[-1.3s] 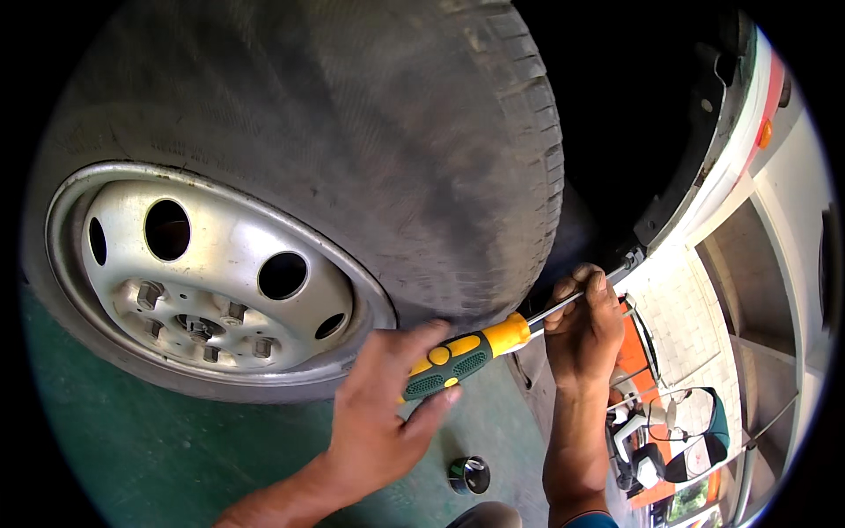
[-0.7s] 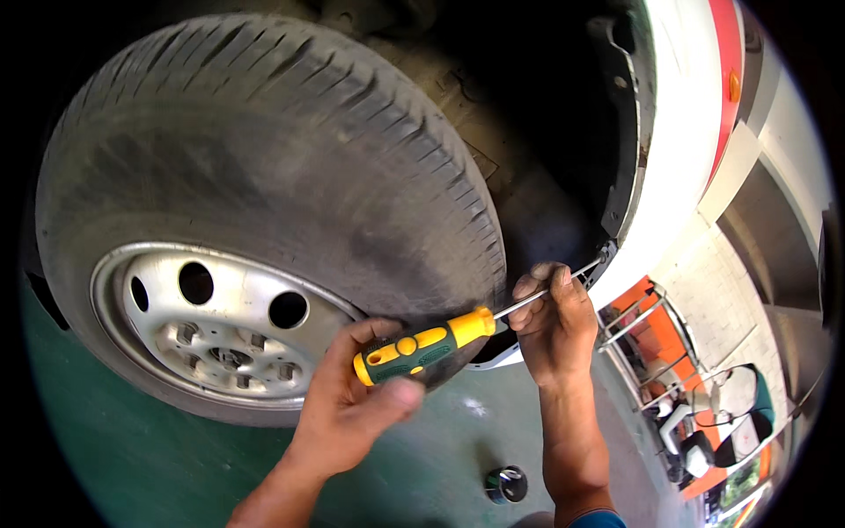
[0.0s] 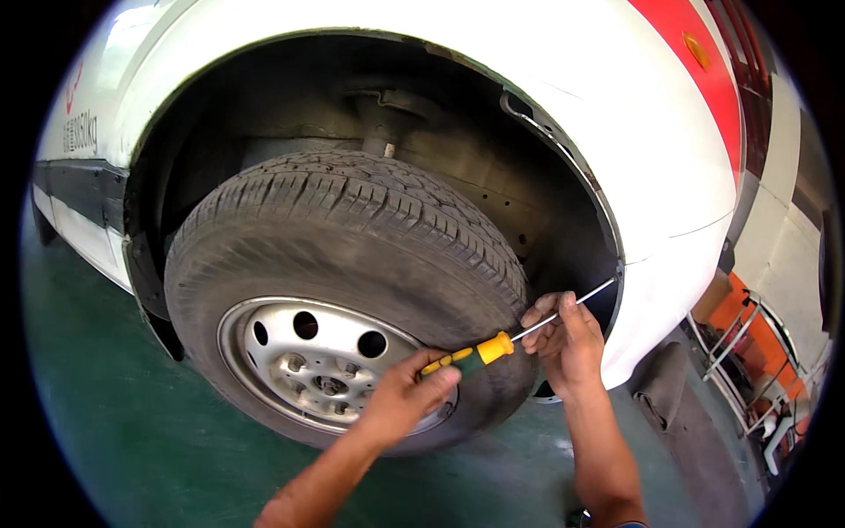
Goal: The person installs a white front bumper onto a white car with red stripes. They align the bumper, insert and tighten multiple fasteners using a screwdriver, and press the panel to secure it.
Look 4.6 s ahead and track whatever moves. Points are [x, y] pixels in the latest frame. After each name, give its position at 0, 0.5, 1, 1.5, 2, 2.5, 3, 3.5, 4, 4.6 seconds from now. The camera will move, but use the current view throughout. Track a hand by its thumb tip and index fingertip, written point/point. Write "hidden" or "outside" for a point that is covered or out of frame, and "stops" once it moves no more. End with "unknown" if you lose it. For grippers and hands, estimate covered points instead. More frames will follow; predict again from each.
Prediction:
yellow and green screwdriver: [495, 348] [502, 350] [504, 352] [486, 344] [510, 338] [452, 351] [433, 344] [434, 343] [439, 343] [443, 348]
left hand: [458, 375]/[450, 363] [474, 386]/[464, 365] [479, 387]/[467, 365] [455, 384]/[444, 350] [455, 365]/[444, 341] [414, 380]/[395, 361] [401, 374]/[383, 350] [411, 369]/[380, 350] [412, 374]/[383, 357] [421, 387]/[396, 365]
right hand: [577, 291]/[545, 304] [575, 293]/[544, 308] [578, 297]/[541, 311] [557, 297]/[525, 304] [566, 294]/[541, 296] [522, 301]/[492, 305] [509, 300]/[477, 300] [505, 304]/[480, 303] stops

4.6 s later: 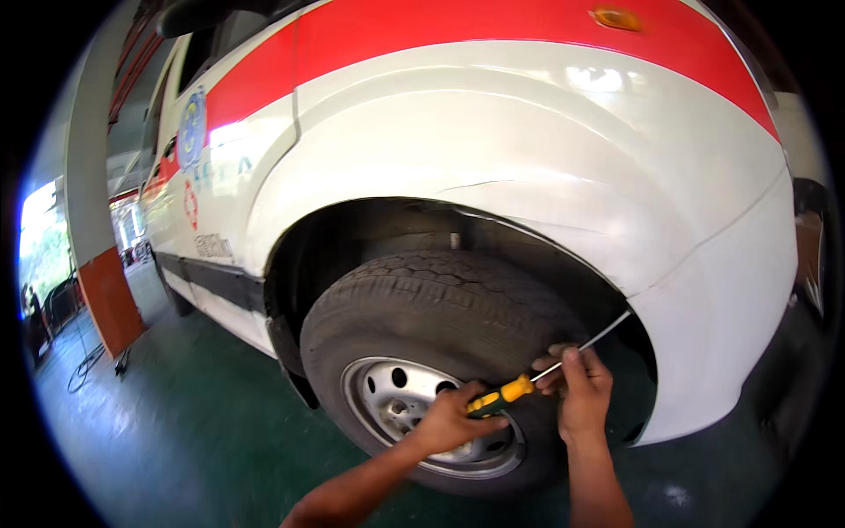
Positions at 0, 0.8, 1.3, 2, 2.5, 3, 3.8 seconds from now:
yellow and green screwdriver: [516, 388] [498, 385] [491, 382] [509, 391] [524, 388] [535, 389] [531, 390]
left hand: [500, 421]/[486, 403] [486, 412]/[469, 400] [472, 406]/[454, 390] [497, 421]/[481, 402] [514, 418]/[494, 399] stops
right hand: [567, 348]/[550, 351] [558, 346]/[541, 347] [552, 346]/[535, 347] [561, 347]/[543, 348] [589, 340]/[569, 340] [599, 339]/[580, 338] [595, 343]/[576, 340]

